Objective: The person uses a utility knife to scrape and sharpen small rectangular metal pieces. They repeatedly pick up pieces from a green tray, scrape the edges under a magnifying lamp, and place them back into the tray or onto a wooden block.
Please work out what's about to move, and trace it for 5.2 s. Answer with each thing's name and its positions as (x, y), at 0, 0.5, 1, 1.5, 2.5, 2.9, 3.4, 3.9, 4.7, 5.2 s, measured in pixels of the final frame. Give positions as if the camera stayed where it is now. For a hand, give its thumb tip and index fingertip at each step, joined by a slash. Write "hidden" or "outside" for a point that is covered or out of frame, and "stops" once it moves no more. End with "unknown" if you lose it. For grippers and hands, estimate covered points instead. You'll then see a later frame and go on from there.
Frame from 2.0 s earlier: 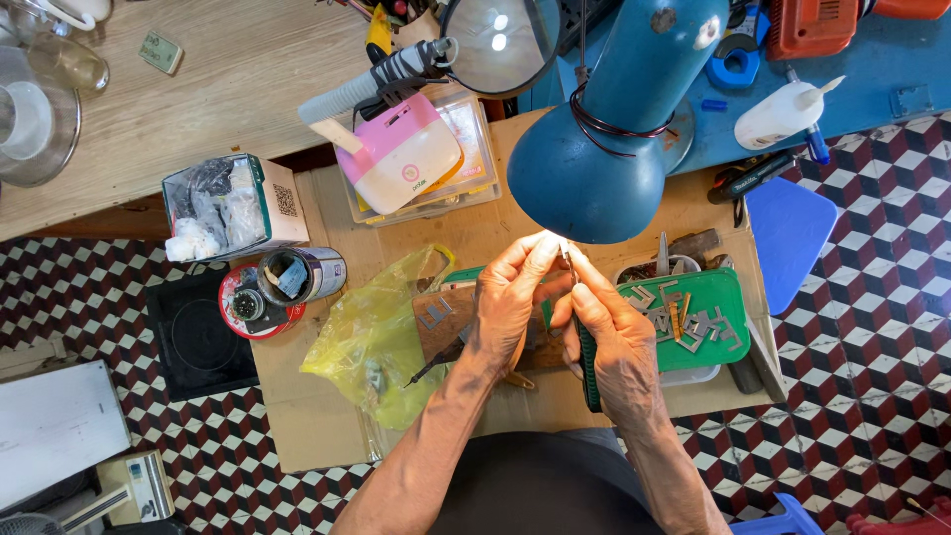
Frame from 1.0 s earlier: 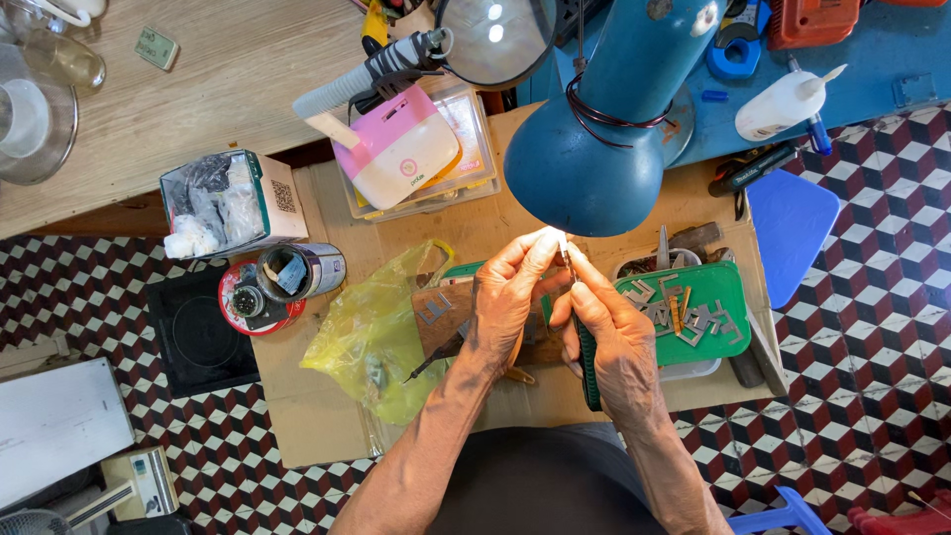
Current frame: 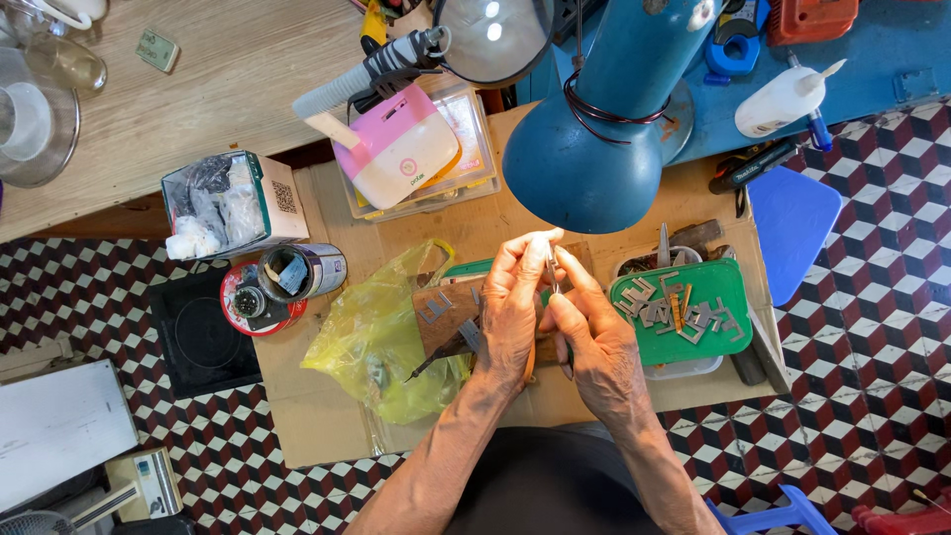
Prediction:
green-handled utility knife: (562, 320) hidden hidden hidden (577, 348) stops
left hand: (536, 247)/(557, 239) (532, 253)/(545, 245) (533, 255)/(546, 249) (533, 254)/(546, 250) (535, 253)/(548, 248) (536, 255)/(550, 251) (538, 256)/(552, 251) (541, 258)/(554, 253) (549, 276)/(558, 251) (550, 279)/(561, 251)
right hand: (560, 301)/(561, 254) (556, 302)/(552, 261) (557, 302)/(554, 266) (555, 301)/(554, 264) (571, 297)/(553, 264) (555, 303)/(558, 262) (571, 296)/(557, 264) (573, 298)/(556, 268) (577, 310)/(571, 272) (580, 313)/(569, 275)

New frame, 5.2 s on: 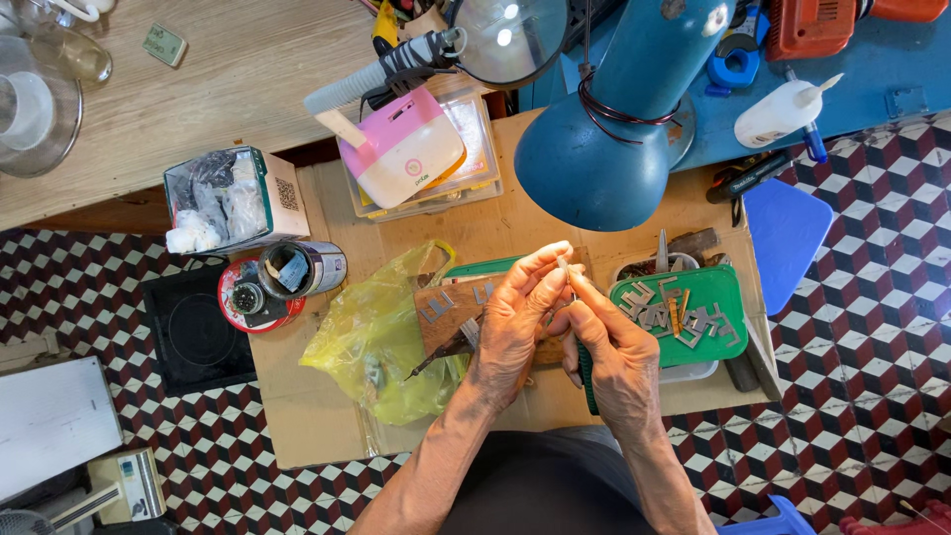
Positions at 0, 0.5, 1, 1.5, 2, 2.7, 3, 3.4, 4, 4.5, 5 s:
small rectangular metal piece: (563, 263) (564, 263) (560, 264) (538, 269) (541, 259) (544, 253) (539, 258) (544, 257) (561, 253) stops
left hand: (554, 277)/(564, 251) (555, 282)/(562, 249) (560, 301)/(555, 241) (529, 277)/(535, 241) (538, 284)/(539, 240) (549, 297)/(544, 236) (540, 289)/(538, 237) (527, 263)/(540, 245) (540, 245)/(561, 248) (549, 247)/(572, 245) (545, 244)/(570, 246)
right hand: (582, 312)/(572, 274) (588, 295)/(570, 263) (588, 294)/(566, 264) (595, 289)/(569, 256) (580, 300)/(555, 263) (585, 298)/(566, 260) (585, 308)/(566, 270) (575, 305)/(554, 270) (589, 291)/(568, 255) (593, 286)/(570, 251) (595, 295)/(573, 257)

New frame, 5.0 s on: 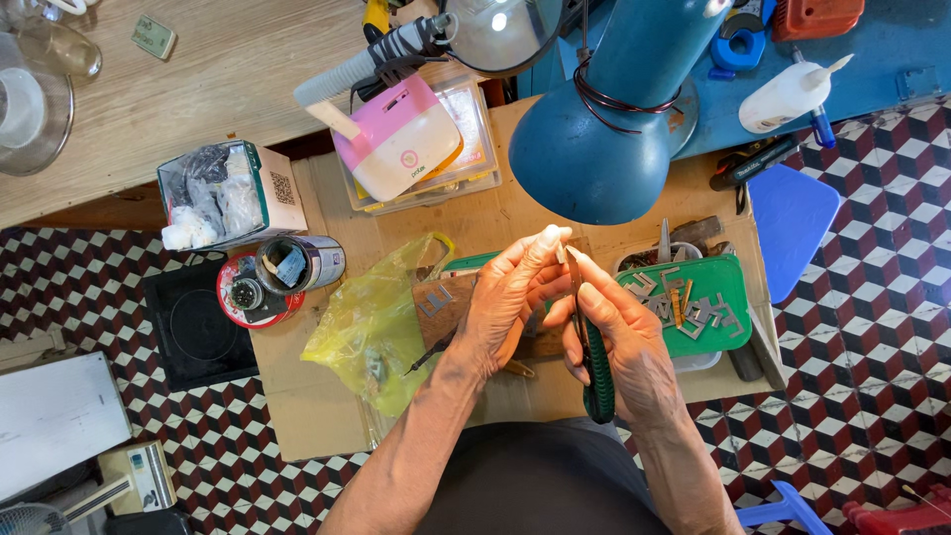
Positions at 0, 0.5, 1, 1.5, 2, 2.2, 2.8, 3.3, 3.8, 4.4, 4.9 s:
left hand: (543, 238)/(568, 240) (541, 237)/(568, 240) (545, 255)/(567, 228) (552, 259)/(560, 226) (554, 258)/(562, 227) (555, 263)/(561, 227) (554, 266)/(557, 222) (554, 266)/(553, 221) (553, 266)/(553, 221) (552, 263)/(551, 222) (556, 255)/(557, 218)

